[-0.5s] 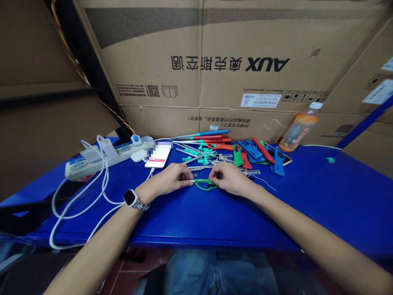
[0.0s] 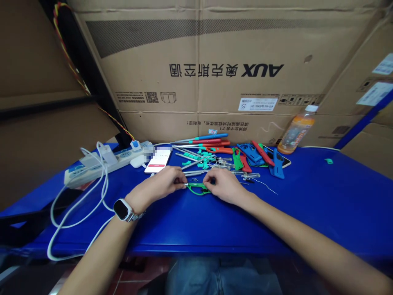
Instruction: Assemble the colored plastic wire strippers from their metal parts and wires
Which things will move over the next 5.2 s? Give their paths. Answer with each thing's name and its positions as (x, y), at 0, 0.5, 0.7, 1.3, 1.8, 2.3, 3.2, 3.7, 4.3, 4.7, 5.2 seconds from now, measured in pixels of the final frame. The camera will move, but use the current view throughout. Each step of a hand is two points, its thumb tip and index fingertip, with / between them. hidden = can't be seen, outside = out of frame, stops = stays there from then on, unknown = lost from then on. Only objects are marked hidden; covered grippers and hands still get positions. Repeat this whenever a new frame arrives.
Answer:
green handle body with metal tube: (198, 187) (199, 189) (200, 188) (206, 187) stops
small teal trigger piece: hidden hidden hidden hidden hidden (207, 163) (206, 172) (200, 183) (201, 188) (205, 186) (209, 187)
left hand: (186, 186)/(186, 186) (189, 187)/(186, 190) (188, 187)/(186, 189) (198, 177)/(197, 178) (196, 165)/(196, 168) (203, 163)/(210, 157) (204, 171)/(207, 170) (196, 180)/(199, 183) (197, 185)/(201, 187) (201, 183)/(203, 186) (203, 187)/(203, 186)
right hand: (208, 184)/(205, 186) (207, 184)/(204, 186) (207, 184)/(204, 186) (218, 172)/(215, 174) (205, 165)/(208, 166) (205, 167)/(208, 166) (205, 172)/(208, 170) (214, 182)/(211, 183) (214, 187)/(213, 188) (216, 186)/(214, 188) (207, 188)/(207, 188)

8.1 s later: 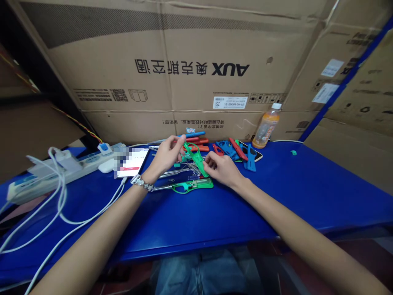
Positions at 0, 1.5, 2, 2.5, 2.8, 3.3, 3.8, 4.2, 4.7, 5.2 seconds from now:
green handle cover half: (197, 160) (180, 188) (182, 186) (183, 186) (185, 186) (185, 186) (185, 186) (183, 184) (181, 184) (180, 187)
left hand: (187, 137)/(186, 144) (171, 189)/(171, 188) (172, 190)/(169, 191) (173, 190)/(171, 189) (173, 191)/(171, 191) (173, 190)/(171, 189) (174, 191)/(172, 191) (174, 189)/(170, 186) (173, 188)/(172, 186) (171, 191)/(171, 187)
right hand: (205, 164)/(205, 164) (196, 190)/(194, 183) (196, 190)/(193, 182) (198, 188)/(194, 181) (198, 189)/(195, 181) (196, 190)/(192, 181) (197, 191)/(193, 182) (196, 191)/(197, 182) (193, 189)/(189, 184) (192, 193)/(190, 184)

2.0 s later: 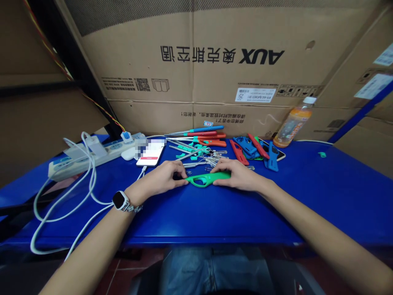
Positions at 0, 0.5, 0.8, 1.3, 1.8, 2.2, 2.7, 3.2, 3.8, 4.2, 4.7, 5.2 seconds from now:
green handle cover half: (208, 178) (209, 178) (210, 178) (210, 178) (210, 178) (210, 175) (208, 175) (206, 179) (204, 172) (205, 174) (206, 174) (214, 164)
left hand: (189, 181)/(186, 182) (190, 182)/(188, 181) (191, 183)/(188, 183) (191, 182)/(188, 181) (192, 183)/(189, 183) (192, 181)/(187, 177) (191, 179)/(190, 178) (189, 182)/(188, 178) (188, 181)/(187, 181) (191, 183)/(190, 183) (190, 183)/(189, 184) (194, 182)/(196, 176)
right hand: (213, 183)/(210, 175) (215, 182)/(212, 174) (215, 183)/(212, 175) (214, 184)/(209, 174) (214, 185)/(210, 176) (214, 185)/(215, 176) (211, 183)/(207, 177) (210, 186)/(207, 178) (206, 178)/(205, 171) (204, 182)/(204, 173) (205, 180)/(205, 173) (212, 169)/(209, 163)

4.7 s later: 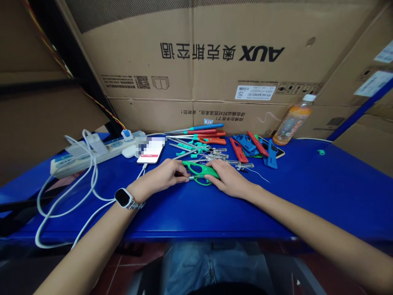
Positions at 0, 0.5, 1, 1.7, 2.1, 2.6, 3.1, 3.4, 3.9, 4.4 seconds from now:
green handle cover half: (206, 170) (213, 161) (210, 167) (212, 171) (211, 176) (211, 177) (212, 176) (212, 176) (212, 174) (209, 172)
left hand: (190, 180)/(189, 181) (194, 179)/(196, 174) (198, 181)/(202, 181) (194, 170)/(189, 166) (193, 178)/(194, 177) (193, 179)/(193, 178) (194, 178)/(194, 177) (194, 179)/(194, 179) (194, 177)/(191, 176) (192, 174)/(189, 174)
right hand: (204, 177)/(204, 170) (212, 166)/(209, 160) (208, 172)/(207, 167) (214, 178)/(209, 169) (214, 183)/(207, 172) (215, 183)/(213, 176) (217, 181)/(213, 174) (217, 182)/(214, 175) (216, 182)/(217, 172) (212, 179)/(211, 174)

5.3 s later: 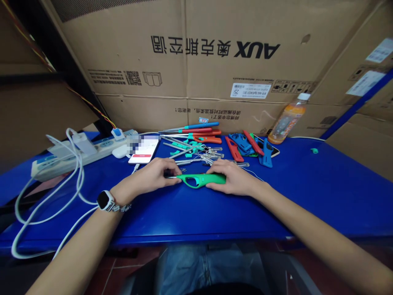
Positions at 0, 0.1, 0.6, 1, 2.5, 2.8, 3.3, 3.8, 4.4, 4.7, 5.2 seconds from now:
green handle body with metal tube: (198, 181) (197, 184) (199, 179) (199, 180) (199, 180) (198, 179) (195, 173) (198, 158) (171, 154) (175, 157) (176, 164)
green handle cover half: (203, 179) (203, 182) (204, 177) (204, 177) (204, 177) (204, 176) (200, 172) (201, 163) (170, 155) (174, 158) (174, 165)
small teal collar ring: hidden hidden hidden hidden hidden hidden hidden hidden hidden (195, 150) (219, 147)
left hand: (183, 181)/(181, 180) (183, 184)/(180, 183) (184, 181)/(183, 178) (183, 182)/(182, 178) (184, 182)/(180, 182) (184, 180)/(181, 178) (184, 172)/(182, 170) (191, 138)/(196, 146) (184, 148)/(185, 155) (184, 154)/(188, 156) (189, 164)/(186, 171)
right hand: (208, 187)/(206, 178) (208, 189)/(205, 180) (207, 183)/(207, 175) (209, 184)/(208, 175) (207, 183)/(207, 176) (208, 184)/(209, 174) (205, 179)/(204, 177) (202, 163)/(204, 174) (186, 157)/(189, 157) (191, 150)/(194, 151) (218, 141)/(221, 144)

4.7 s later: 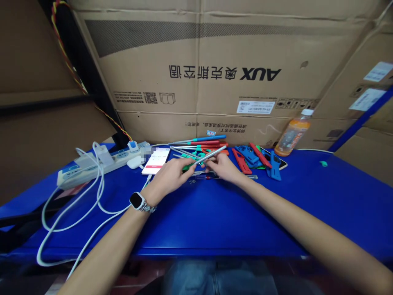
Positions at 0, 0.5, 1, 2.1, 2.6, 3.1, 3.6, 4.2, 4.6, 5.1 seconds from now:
green handle body with metal tube: (186, 169) (188, 175) (196, 174) (198, 177) (198, 174) (202, 172) (204, 183) (200, 190) (199, 191) (191, 193)
green handle cover half: (185, 170) (186, 176) (194, 175) hidden (197, 175) (206, 176) (210, 183) (205, 190) (205, 190) (199, 192)
small teal collar ring: (204, 161) (229, 160) (209, 172) (203, 175) (203, 172) (193, 156) hidden hidden hidden (169, 197)
small clear-handled screwdriver: (203, 177) (203, 177) hidden hidden hidden hidden hidden (211, 175) (203, 167) (222, 154)
left hand: (195, 166)/(198, 167) (200, 176)/(196, 182) (207, 176)/(209, 177) (203, 179)/(206, 159) (209, 175)/(213, 162) (191, 149)/(196, 158) (210, 188)/(209, 178) (201, 195)/(201, 188) (202, 197)/(203, 191) (197, 173)/(197, 175)
right hand: (200, 161)/(203, 162) (227, 154)/(229, 157) (209, 169)/(213, 172) (204, 172)/(208, 173) (205, 167)/(210, 167) (200, 184)/(202, 184) (207, 187)/(209, 183) (208, 179)/(206, 178) (206, 171)/(208, 171) (214, 153)/(211, 163)

